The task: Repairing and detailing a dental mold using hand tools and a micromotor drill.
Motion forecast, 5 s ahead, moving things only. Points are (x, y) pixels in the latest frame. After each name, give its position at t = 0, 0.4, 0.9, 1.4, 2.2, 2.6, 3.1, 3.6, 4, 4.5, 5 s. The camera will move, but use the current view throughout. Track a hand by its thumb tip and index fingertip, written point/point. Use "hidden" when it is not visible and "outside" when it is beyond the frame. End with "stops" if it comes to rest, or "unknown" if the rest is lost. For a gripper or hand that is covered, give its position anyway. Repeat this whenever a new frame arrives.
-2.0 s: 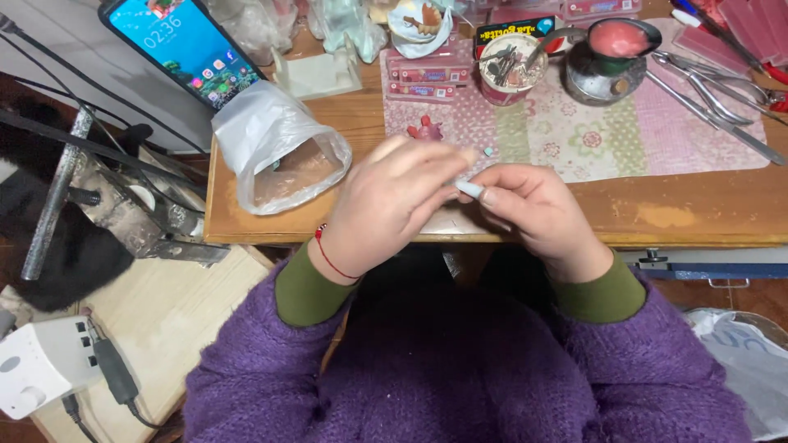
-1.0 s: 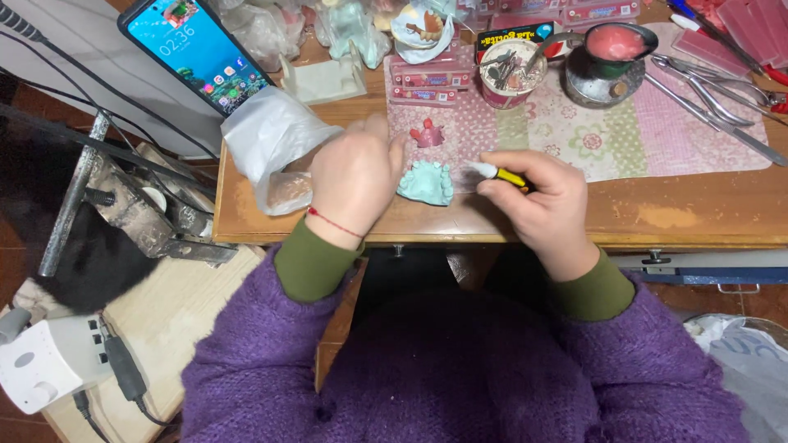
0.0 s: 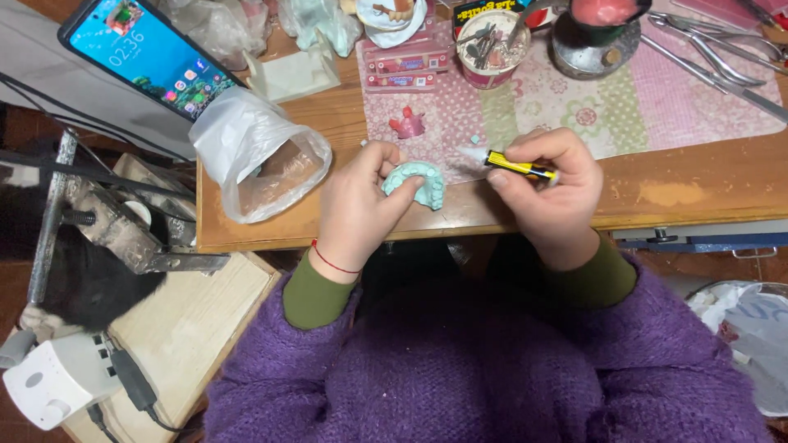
yellow and black glue tube: (512, 165) (503, 180) (501, 182) (500, 184) (539, 170) (732, 161) outside outside outside stops
mint green dental mold: (415, 182) (426, 187) (429, 188) (428, 189) (428, 187) (457, 182) (465, 187) (467, 187) (436, 181) (439, 163) (443, 164)
small mint green tooth fragment: (475, 139) (475, 139) (475, 139) (475, 139) (475, 139) (475, 139) (475, 139) (475, 139) (475, 139) (490, 143) (519, 148)
left hand: (418, 180)/(397, 164) (424, 180)/(409, 158) (430, 182)/(412, 161) (429, 183)/(413, 164) (430, 185)/(414, 164) (454, 184)/(443, 163) (458, 185)/(447, 160) (460, 183)/(448, 160) (431, 178)/(417, 160) (440, 159)/(424, 141) (446, 161)/(428, 144)
right hand: (496, 174)/(519, 155) (497, 182)/(505, 166) (488, 188)/(499, 170) (485, 189)/(497, 171) (534, 178)/(554, 165) (736, 170)/(753, 144) outside outside outside (493, 146)/(497, 134) (514, 146)/(516, 134)

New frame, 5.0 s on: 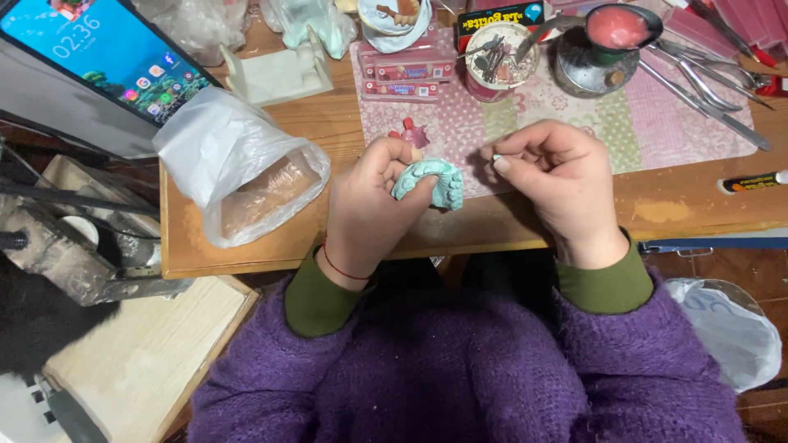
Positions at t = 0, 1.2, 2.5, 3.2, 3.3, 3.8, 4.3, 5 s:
small mint green tooth fragment: (496, 158) (487, 159) (466, 163) (461, 161) stops
left hand: (433, 178)/(414, 161) (434, 174)/(419, 156) (446, 181)/(436, 164) (444, 180)/(432, 161) (443, 180)/(433, 162) (442, 183)/(430, 164) (441, 181)/(428, 166) (440, 179)/(425, 160)
right hand: (501, 161)/(503, 149) (486, 168)/(489, 153) (464, 171)/(465, 162) (457, 167)/(459, 158) (456, 167)/(458, 158) stops

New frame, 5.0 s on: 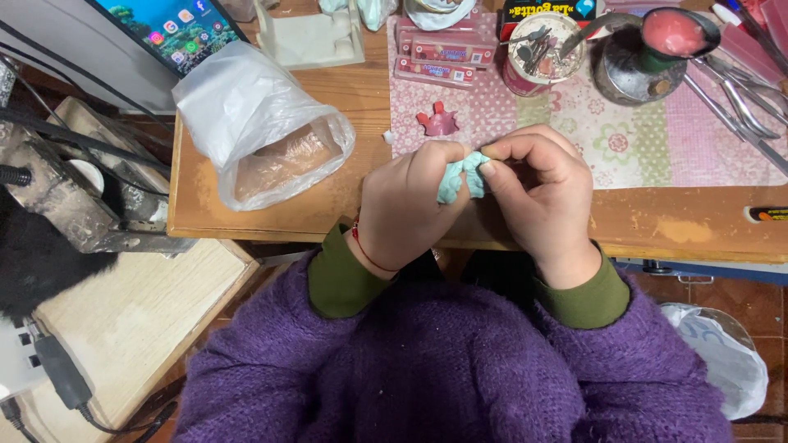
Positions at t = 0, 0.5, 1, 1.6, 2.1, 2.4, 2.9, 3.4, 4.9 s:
mint green dental mold: (463, 176) (454, 166) (451, 160) (444, 171) (388, 177) (388, 166) (408, 144) (434, 156) (438, 167)
pink and red partial denture: (437, 121) (437, 121) (437, 121) (437, 121) (440, 120) (434, 127) (420, 171) (422, 168) (433, 179)
left hand: (473, 176)/(462, 155) (454, 159)/(442, 136) (446, 156)/(438, 128) (439, 194)/(437, 140) (387, 215)/(383, 141) (394, 209)/(375, 131) (418, 208)/(385, 111) (437, 206)/(417, 124) (428, 185)/(428, 140)
right hand: (484, 163)/(491, 155) (500, 165)/(497, 139) (470, 200)/(478, 133) (479, 196)/(472, 144) (445, 129)/(475, 116) (451, 124)/(468, 124) (447, 164)/(462, 157) (442, 163)/(472, 165) (452, 188)/(479, 155)

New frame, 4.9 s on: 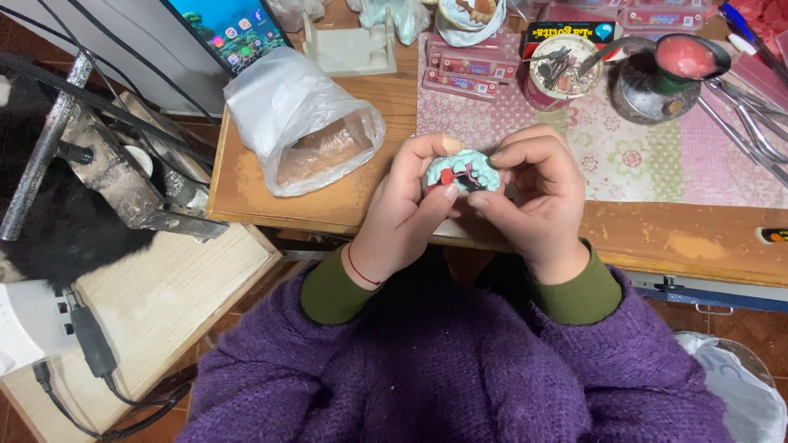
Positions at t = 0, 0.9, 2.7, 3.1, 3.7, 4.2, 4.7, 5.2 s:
pink and red partial denture: (458, 178) (463, 163) (156, 332) (131, 341) (131, 341) (131, 341) (131, 341) (139, 341)
gray micromotor drill handpiece: (91, 337) (91, 337) (91, 337) (69, 334) (212, 351) (261, 272) (256, 288) (253, 291)
left hand: (452, 187)/(454, 146) (455, 164)/(455, 135) (166, 319)/(148, 308) (105, 353)/(75, 356) (199, 394)/(157, 399) (71, 341)/outside (126, 319)/(78, 324) (160, 325)/(153, 330)
right hand: (474, 192)/(502, 162) (485, 174)/(462, 145) unknown

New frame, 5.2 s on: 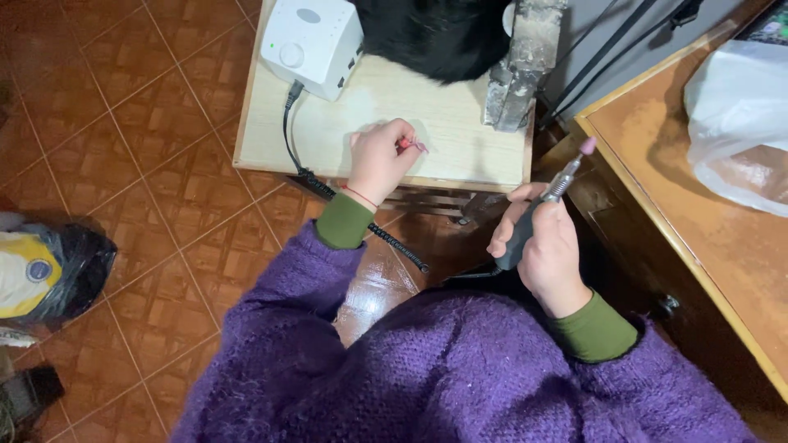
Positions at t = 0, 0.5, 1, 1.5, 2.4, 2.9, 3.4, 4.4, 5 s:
pink and red partial denture: (411, 145) (518, 197) (555, 203) (568, 198) (575, 243) (575, 245) (580, 251) stops
gray micromotor drill handpiece: (537, 215) (563, 225) (598, 234) (596, 233) (563, 247) (567, 253) (561, 259) (556, 262) (555, 263)
left hand: (416, 146)/(410, 145) (510, 198)/(511, 191) (552, 207)/(554, 192) (550, 189)/(544, 169) (547, 233)/(564, 189) (549, 238)/(565, 197) (554, 244)/(576, 205) (555, 249)/(577, 212) (555, 251)/(577, 214)
right hand: (550, 198)/(516, 194) (516, 227)/(525, 206) (548, 214)/(558, 219) (547, 211)/(560, 220) (529, 267)/(541, 247) (524, 266)/(553, 250) (517, 269)/(544, 248) (512, 264)/(538, 246) (513, 264)/(537, 245)

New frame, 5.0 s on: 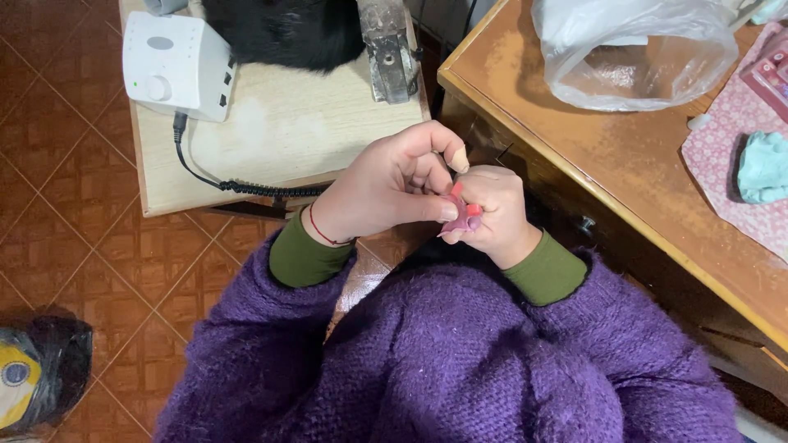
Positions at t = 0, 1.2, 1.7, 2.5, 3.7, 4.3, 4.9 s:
pink and red partial denture: (461, 210) (461, 209) (463, 195) (455, 190) (435, 174) (431, 181) (435, 183)
gray micromotor drill handpiece: (473, 223) (474, 221) (479, 212) (482, 202) (466, 183) (462, 186) (465, 195)
left hand: (453, 214)/(463, 171) (453, 212)/(461, 172) (447, 190)/(433, 155) (440, 187)/(421, 160) (416, 173)/(416, 165) (416, 172)/(404, 160) (427, 179)/(406, 155)
right hand: (435, 237)/(461, 210) (438, 232)/(458, 209) (451, 230)/(456, 205) (439, 220)/(463, 203) (425, 190)/(455, 189) (426, 200)/(440, 190) (432, 208)/(441, 202)

